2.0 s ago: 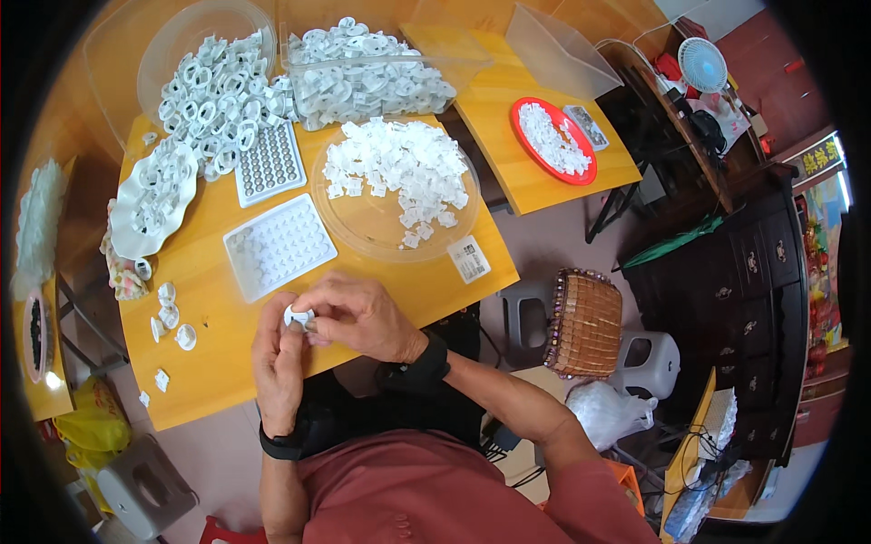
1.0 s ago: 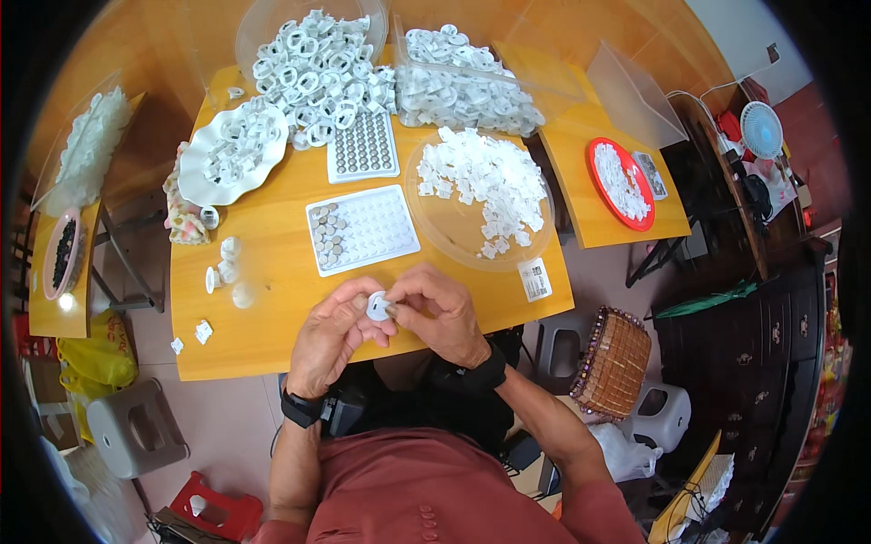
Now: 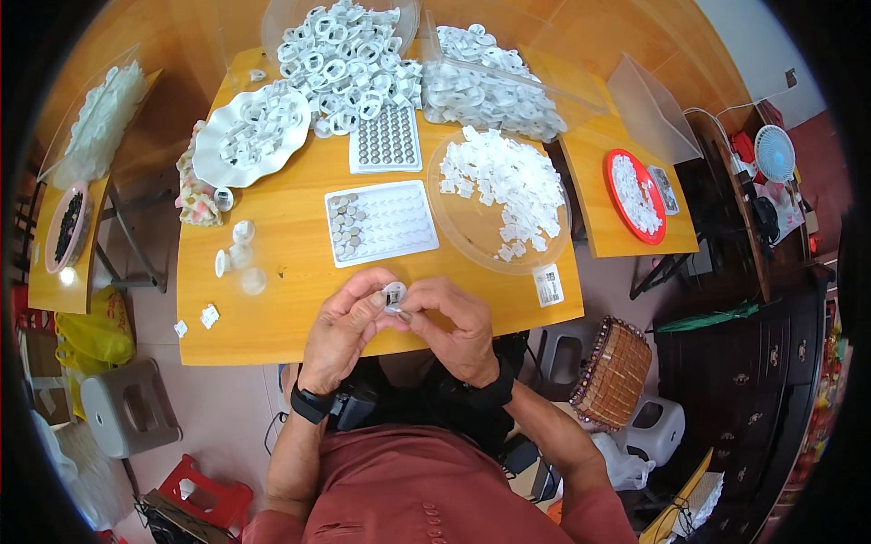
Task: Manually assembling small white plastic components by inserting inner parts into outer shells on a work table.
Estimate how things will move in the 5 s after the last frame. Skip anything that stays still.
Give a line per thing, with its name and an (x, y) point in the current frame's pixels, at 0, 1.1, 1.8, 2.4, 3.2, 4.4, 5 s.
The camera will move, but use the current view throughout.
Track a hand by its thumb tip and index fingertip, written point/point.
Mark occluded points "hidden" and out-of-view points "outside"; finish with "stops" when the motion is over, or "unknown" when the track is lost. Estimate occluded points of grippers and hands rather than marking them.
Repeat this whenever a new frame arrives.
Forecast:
left hand: (378, 295)/(392, 279) (390, 309)/(396, 271) (383, 308)/(390, 268) (391, 311)/(392, 270) (394, 314)/(392, 266) (401, 298)/(404, 251) (392, 308)/(391, 259)
right hand: (408, 316)/(411, 305) (400, 294)/(404, 292) (400, 286)/(405, 292) (399, 301)/(406, 300) (401, 290)/(408, 296) (409, 273)/(409, 277) (405, 290)/(403, 294)

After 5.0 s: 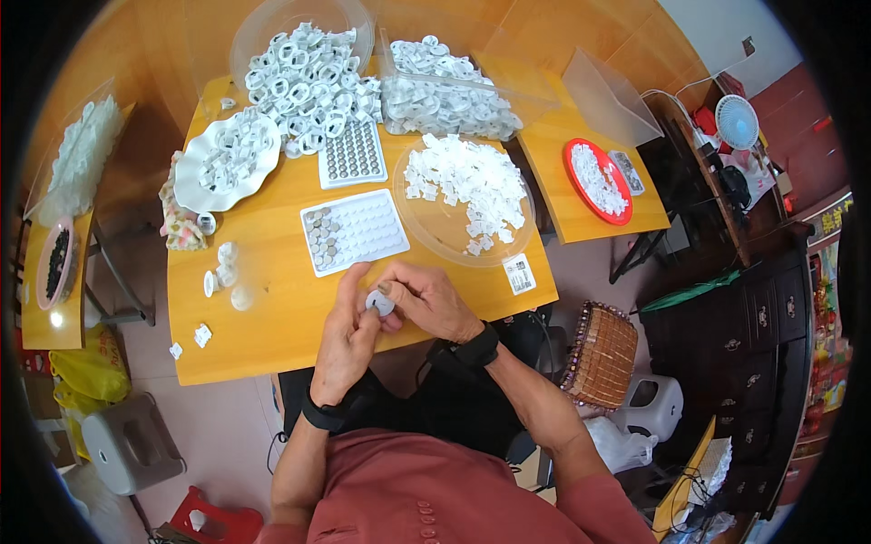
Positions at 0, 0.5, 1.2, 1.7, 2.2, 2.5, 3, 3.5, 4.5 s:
round white plastic shell: (380, 302) (379, 312) (465, 32) hidden hidden hidden hidden hidden hidden
round white plastic shell: hidden hidden hidden hidden (315, 197) (315, 197) (314, 210) (351, 295) (335, 305)
left hand: (374, 311)/(369, 265) (363, 318)/(366, 276) (353, 302)/(370, 288) (376, 317)/(380, 304) (376, 319)/(381, 307) (379, 317)/(381, 301) (368, 312)/(373, 301) (326, 294)/(340, 280) (319, 307)/(328, 293)
right hand: (385, 292)/(383, 296) (383, 309)/(378, 308) (468, 60)/(464, 58) (336, 147)/(327, 134) (337, 161)/(330, 152) (313, 184)/(311, 178) (317, 203)/(312, 201) (359, 280)/(354, 282) (355, 309)/(362, 321)

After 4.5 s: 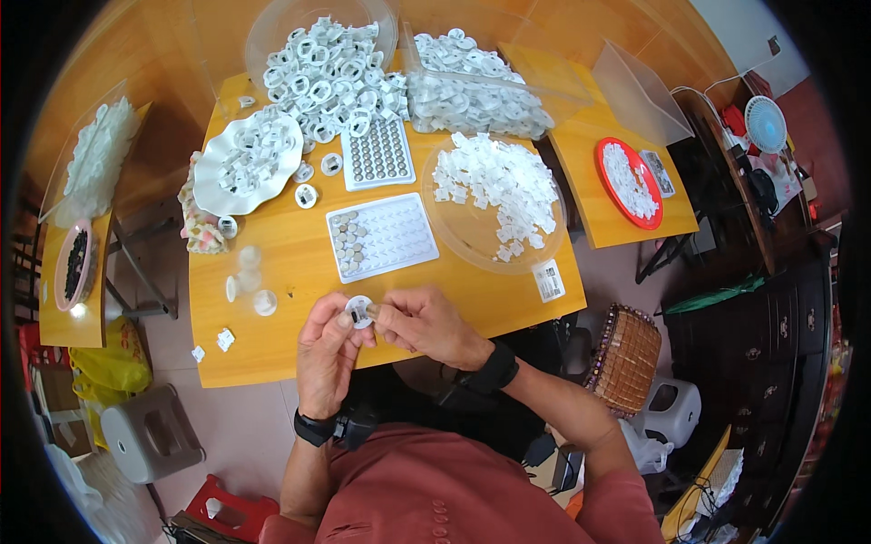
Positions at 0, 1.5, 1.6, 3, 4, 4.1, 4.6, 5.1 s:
round white plastic shell: (359, 311) (343, 312) (344, 312) (344, 311) (342, 307) (342, 307) (352, 315) (353, 316)
silver button cell battery: hidden (362, 283) (357, 296) (347, 306) hidden hidden hidden hidden
left hand: (343, 315)/(353, 300) (324, 315)/(334, 299) (323, 314)/(334, 298) (321, 309)/(335, 295) (327, 311)/(339, 298) stops
right hand: (380, 316)/(386, 328) (372, 282)/(364, 278) (370, 293)/(360, 290) (362, 303)/(353, 298) (362, 327)/(350, 315) (361, 326)/(347, 315) (361, 307)/(362, 299) (372, 242)/(374, 240)

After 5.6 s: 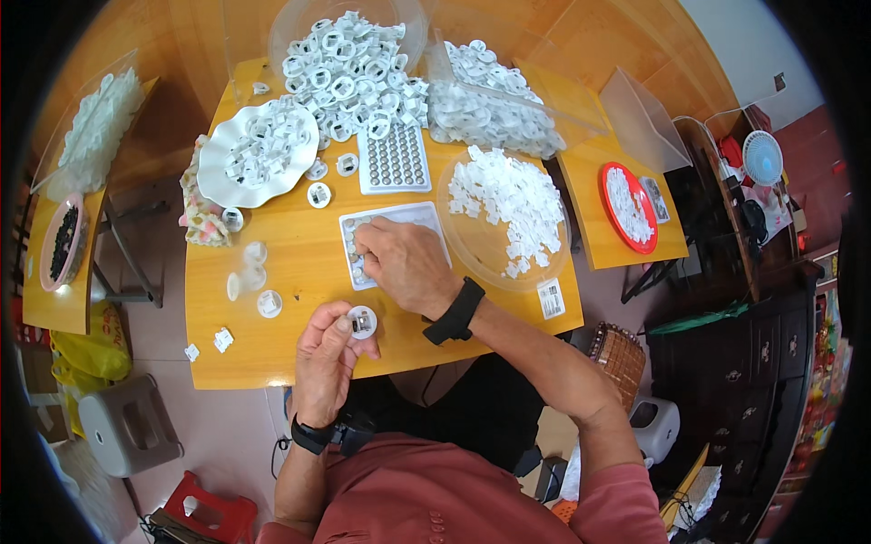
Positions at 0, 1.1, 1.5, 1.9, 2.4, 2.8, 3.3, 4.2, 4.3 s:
left hand: (341, 320)/(351, 308) (336, 313)/(348, 302) (339, 312)/(349, 302) (341, 313)/(351, 302) (340, 316)/(352, 305) (350, 319)/(361, 310) (351, 322)/(362, 311) (350, 314)/(366, 297) (350, 314)/(366, 297)
right hand: (369, 253)/(376, 252) (371, 337)/(366, 319) (376, 336)/(368, 321) (379, 338)/(373, 326) (371, 318)/(372, 314) (372, 309)/(381, 306) (375, 314)/(380, 310) (391, 321)/(389, 311) (391, 322)/(388, 311)

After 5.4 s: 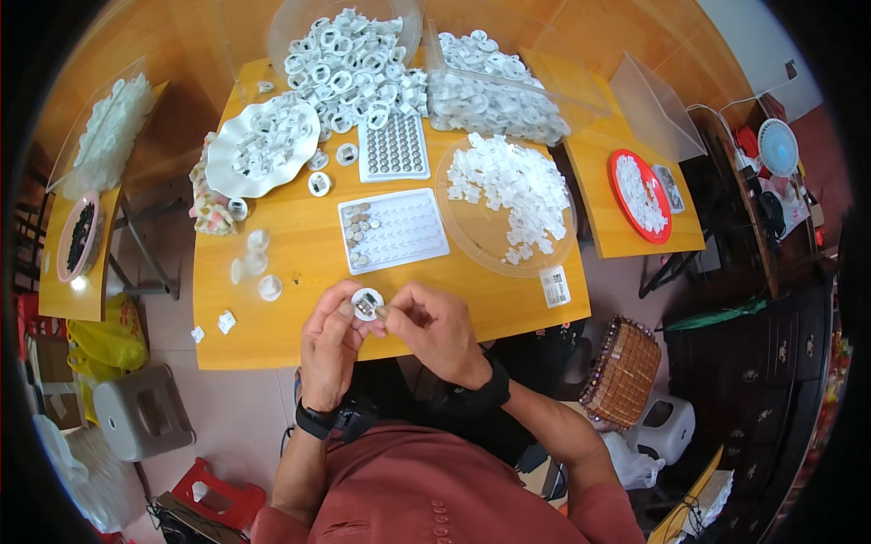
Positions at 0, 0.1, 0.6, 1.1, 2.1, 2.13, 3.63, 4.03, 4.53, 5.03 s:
round white plastic shell: (367, 303) (367, 305) (370, 309) (372, 305) (374, 311) (375, 311) (375, 302) (382, 308) (390, 313) (379, 308)
left hand: (348, 303)/(363, 285) (344, 302)/(362, 286) (352, 306)/(367, 289) (352, 300)/(371, 286) (358, 306)/(371, 288) (358, 306)/(371, 288) (362, 310)/(363, 285) (351, 302)/(373, 291) (369, 308)/(386, 297) (360, 305)/(372, 291)
right hand: (384, 318)/(393, 312) (384, 321)/(390, 305) (381, 320)/(384, 298) (380, 321)/(385, 300) (381, 325)/(389, 301) (381, 325)/(389, 300) (389, 300)/(393, 296) (394, 297)/(388, 291) (391, 294)/(386, 290) (402, 256)/(405, 253)

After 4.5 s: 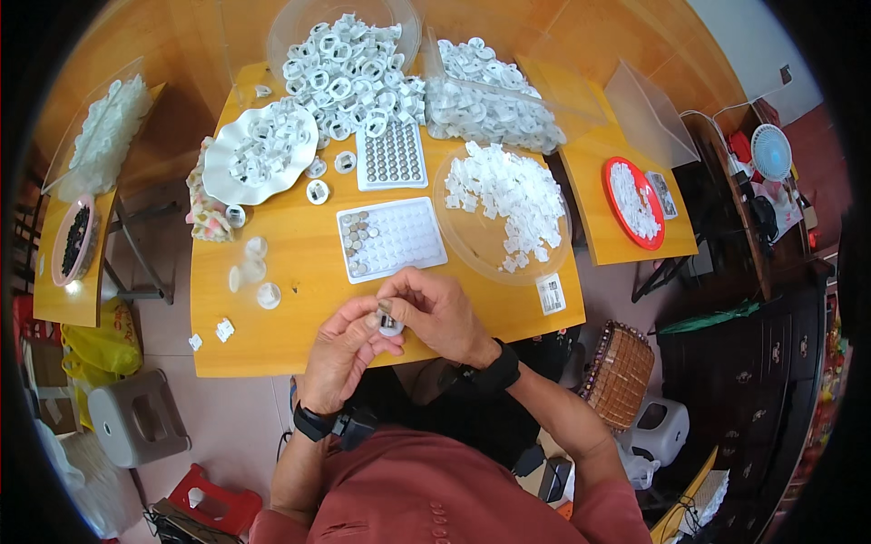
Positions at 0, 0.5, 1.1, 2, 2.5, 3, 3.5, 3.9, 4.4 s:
round white plastic shell: (389, 321) (379, 315) (382, 315) (381, 309) (378, 309) (380, 307) (380, 305) (380, 308) (380, 315)
small white plastic cover: hidden hidden (485, 220) (411, 308) (397, 309) (399, 304) (397, 305) (396, 302) (387, 302)
left hand: (369, 316)/(385, 304) (360, 313)/(372, 299) (362, 311)/(374, 299) (362, 306)/(374, 294) (359, 307)/(372, 295) (362, 307)/(373, 294) (362, 306)/(375, 294) (359, 307)/(372, 291) (357, 302)/(379, 297)
right hand: (391, 302)/(386, 298) (401, 264)/(404, 261) (493, 222)/(485, 212) (421, 309)/(409, 297) (409, 310)/(398, 296) (414, 310)/(407, 295) (406, 314)/(400, 295) (409, 310)/(401, 291) (401, 304)/(395, 290)

